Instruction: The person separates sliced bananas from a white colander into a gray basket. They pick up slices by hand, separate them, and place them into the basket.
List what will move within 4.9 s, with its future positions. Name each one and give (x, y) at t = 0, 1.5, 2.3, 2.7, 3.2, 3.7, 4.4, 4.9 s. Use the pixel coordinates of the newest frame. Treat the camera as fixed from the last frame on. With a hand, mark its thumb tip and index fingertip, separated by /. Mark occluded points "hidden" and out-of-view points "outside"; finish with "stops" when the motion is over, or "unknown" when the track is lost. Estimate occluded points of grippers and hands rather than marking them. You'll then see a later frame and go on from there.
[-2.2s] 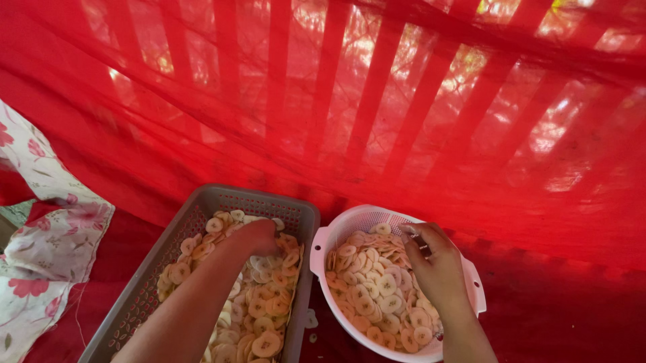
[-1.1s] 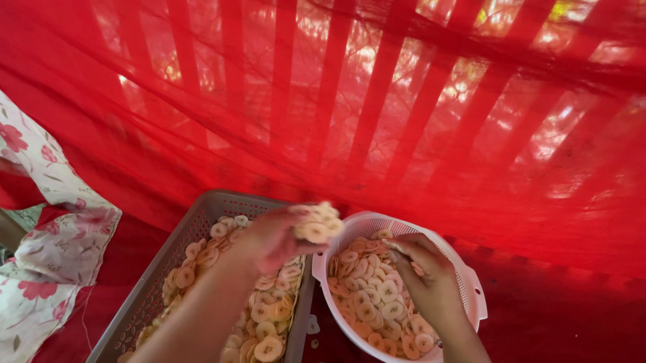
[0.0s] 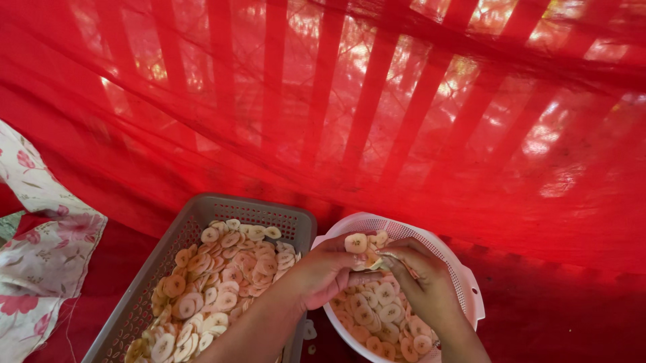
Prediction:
left hand: (364, 255)/(379, 242) (367, 250)/(377, 245) (344, 228)/(366, 225) (360, 253)/(382, 230) (365, 259)/(386, 234) (366, 249)/(379, 235) (366, 254)/(379, 236) (364, 265)/(381, 237)
right hand: (388, 262)/(382, 251) (418, 236)/(411, 240) (391, 249)/(389, 239) (377, 268)/(376, 244) (381, 266)/(376, 247) (413, 246)/(409, 236) (383, 264)/(375, 246) (391, 253)/(389, 240)

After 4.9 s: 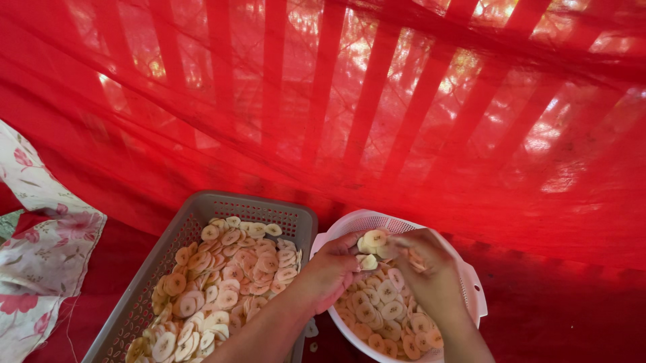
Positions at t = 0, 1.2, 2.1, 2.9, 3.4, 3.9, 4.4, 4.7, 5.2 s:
handful of banana slices: (370, 247) (374, 248) (363, 236) (373, 254) (367, 253) (368, 247) (371, 248) (375, 249) (371, 242)
left hand: (364, 265)/(380, 236) (359, 264)/(380, 233) (358, 246)/(365, 227) (366, 262)/(374, 242) (366, 253)/(371, 246) (360, 246)/(366, 240) (363, 253)/(371, 238) (367, 253)/(374, 243) (357, 246)/(371, 230)
right hand: (391, 252)/(389, 239) (373, 273)/(381, 254) (409, 244)/(410, 247) (410, 244)/(408, 227) (381, 264)/(375, 242) (372, 269)/(375, 249) (411, 238)/(413, 231) (394, 251)/(391, 242) (388, 251)/(388, 237)

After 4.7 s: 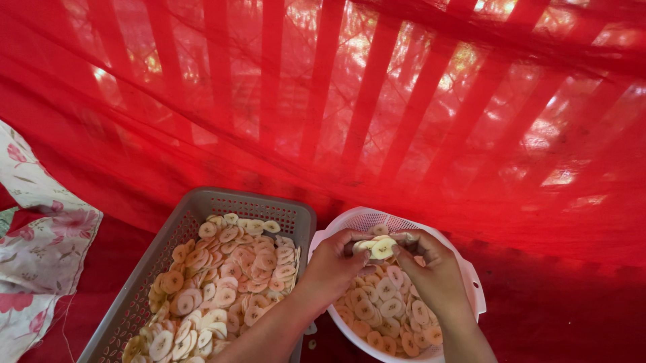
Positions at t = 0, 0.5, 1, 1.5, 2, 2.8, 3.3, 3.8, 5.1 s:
handful of banana slices: (376, 247) (371, 240) (381, 244) (381, 246) (373, 236) (386, 251) (388, 253) (377, 246) hidden
left hand: (367, 251)/(374, 241) (357, 244)/(372, 228) (372, 260)/(385, 233) (377, 261)/(385, 237) (365, 241)/(371, 227) (382, 265)/(387, 237) (376, 257)/(381, 247) (370, 244)/(372, 239) (289, 295)/(294, 258)
right hand: (394, 249)/(391, 240) (388, 249)/(389, 235) (382, 258)/(390, 242) (389, 257)/(393, 241) (399, 250)/(400, 236) (408, 241)/(406, 223) (412, 239)/(407, 229) (391, 252)/(388, 235) (422, 236)/(417, 234)

